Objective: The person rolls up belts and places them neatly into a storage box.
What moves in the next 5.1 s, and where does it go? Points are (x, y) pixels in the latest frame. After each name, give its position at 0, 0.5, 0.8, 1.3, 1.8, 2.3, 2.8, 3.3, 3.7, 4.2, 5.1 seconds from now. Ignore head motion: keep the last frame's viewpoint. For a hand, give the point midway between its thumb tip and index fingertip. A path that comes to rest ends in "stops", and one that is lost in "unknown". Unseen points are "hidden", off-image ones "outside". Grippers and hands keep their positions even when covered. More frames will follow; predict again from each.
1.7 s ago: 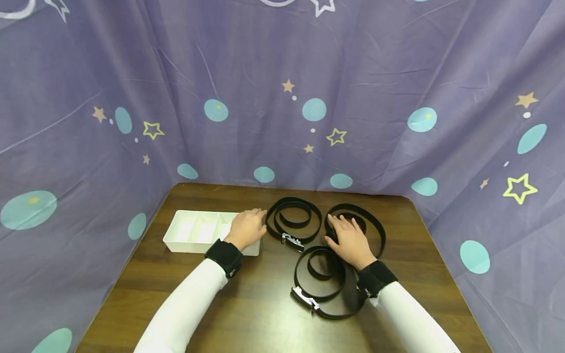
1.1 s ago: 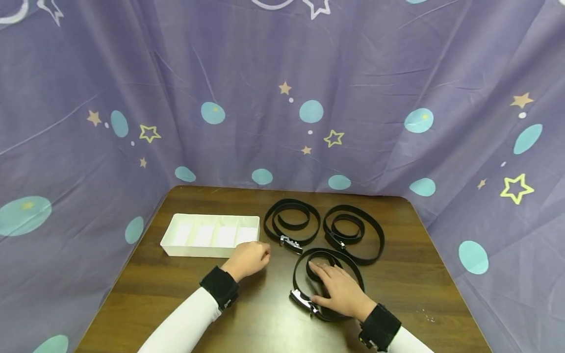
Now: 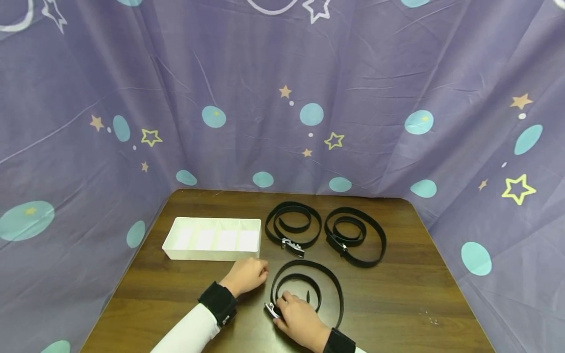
black belt with silver buckle: (305, 295) (305, 298) (306, 298) (305, 299) (293, 306) (296, 312) (297, 316) (299, 318) (297, 315) (294, 302) (291, 306)
left hand: (269, 275) (279, 288) (287, 322) (285, 330) (254, 297) (293, 273) (296, 273) (315, 319) (304, 309) (288, 290) (302, 295)
right hand: (281, 317) (301, 290) (295, 310) (301, 311) (305, 327) (299, 338) (308, 281) (294, 284) (301, 280) (331, 302) (293, 335)

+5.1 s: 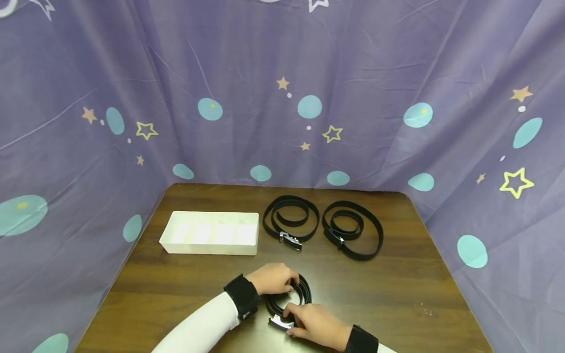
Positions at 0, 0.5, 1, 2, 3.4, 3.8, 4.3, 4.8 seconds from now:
black belt with silver buckle: (289, 299) (288, 300) (287, 298) (306, 296) (291, 312) stops
left hand: (299, 289) (300, 315) (304, 333) (249, 294) (299, 286) (308, 325) (306, 331) (307, 330)
right hand: (291, 328) (303, 292) (304, 306) (323, 305) (309, 277) (294, 281) stops

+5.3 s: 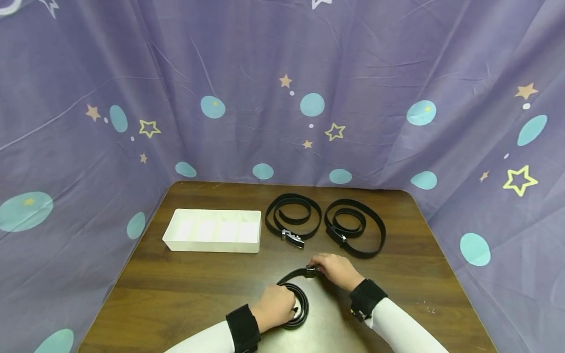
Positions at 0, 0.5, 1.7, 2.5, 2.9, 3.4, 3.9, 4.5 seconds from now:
black belt with silver buckle: (292, 302) (283, 275) (294, 289) (291, 293) (291, 293) (306, 282) (303, 312) (296, 314)
left hand: (294, 315) (279, 280) (304, 289) (311, 319) (313, 318) (281, 322) (267, 274) (306, 285)
right hand: (320, 272) (338, 304) (303, 309) (293, 284) (291, 281) (318, 270) (313, 307) (300, 307)

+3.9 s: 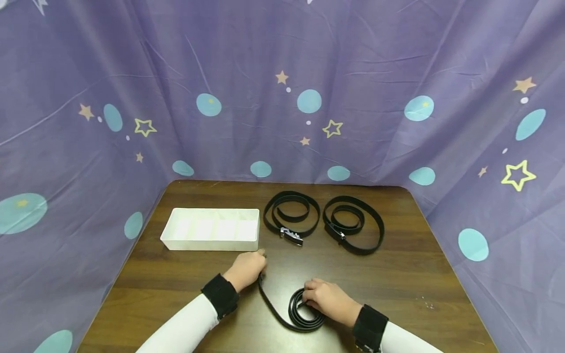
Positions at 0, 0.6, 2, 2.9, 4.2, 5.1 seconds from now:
black belt with silver buckle: (302, 310) (295, 312) (299, 314) (283, 278) (289, 291) (287, 287)
left hand: (266, 272) (305, 283) (316, 319) (280, 276) (298, 284) (303, 318)
right hand: (312, 305) (299, 305) (296, 284) (331, 270) (291, 316) (300, 291)

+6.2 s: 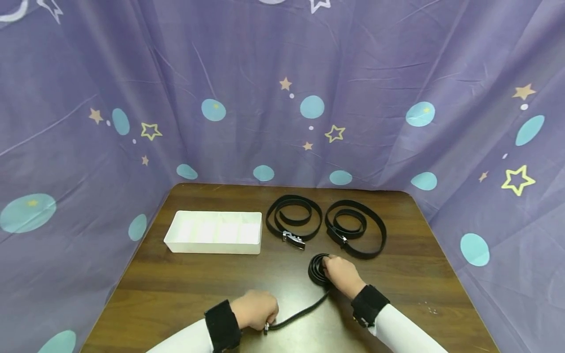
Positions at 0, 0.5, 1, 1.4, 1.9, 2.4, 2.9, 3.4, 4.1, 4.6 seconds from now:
black belt with silver buckle: (319, 277) (297, 313) (292, 312) (293, 311) (296, 311) (298, 312) (298, 305) (290, 287) (296, 296) (296, 295)
left hand: (267, 320) (271, 273) (308, 286) (304, 294) (302, 285) (295, 316) (297, 314) (293, 291) (302, 301) (300, 303)
right hand: (330, 274) (306, 319) (298, 316) (298, 320) (305, 296) (297, 285) (307, 275) (327, 305) (292, 322) (295, 321)

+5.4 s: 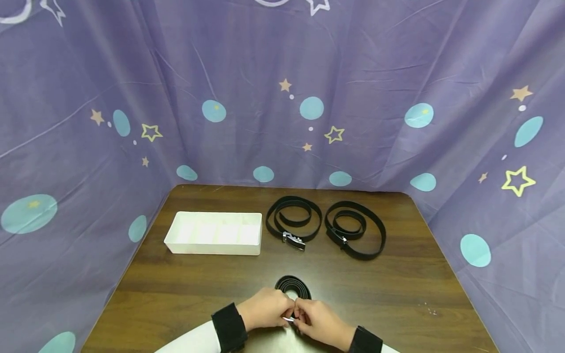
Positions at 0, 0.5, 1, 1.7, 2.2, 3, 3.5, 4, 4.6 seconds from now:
black belt with silver buckle: (292, 297) (290, 296) (290, 296) (318, 278) (297, 318) (295, 325) (297, 324) stops
left hand: (291, 325) (296, 320) (297, 326) (256, 327) (267, 270) (304, 306) (304, 309) (302, 305) (302, 302)
right hand: (301, 322) (290, 289) (290, 288) (330, 272) (305, 317) (298, 318) (299, 318) (305, 298) (306, 289)

